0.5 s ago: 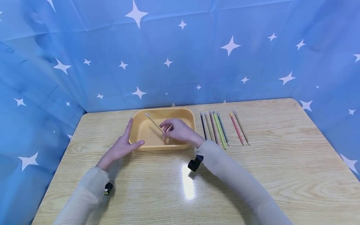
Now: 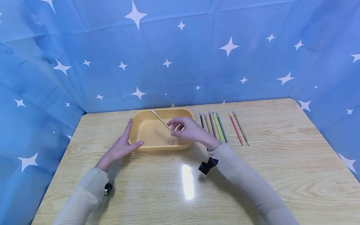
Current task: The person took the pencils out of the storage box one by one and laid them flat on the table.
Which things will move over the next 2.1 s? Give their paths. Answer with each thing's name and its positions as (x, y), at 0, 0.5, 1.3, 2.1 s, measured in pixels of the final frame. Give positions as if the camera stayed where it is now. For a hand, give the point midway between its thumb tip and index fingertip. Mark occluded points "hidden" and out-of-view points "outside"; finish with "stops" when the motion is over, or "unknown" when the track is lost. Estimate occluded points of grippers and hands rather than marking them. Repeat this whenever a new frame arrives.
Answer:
light-colored pencil with silver end: (163, 122) (187, 120) (225, 124) (227, 127)
right hand: (173, 130) (197, 128) (232, 130) (234, 131)

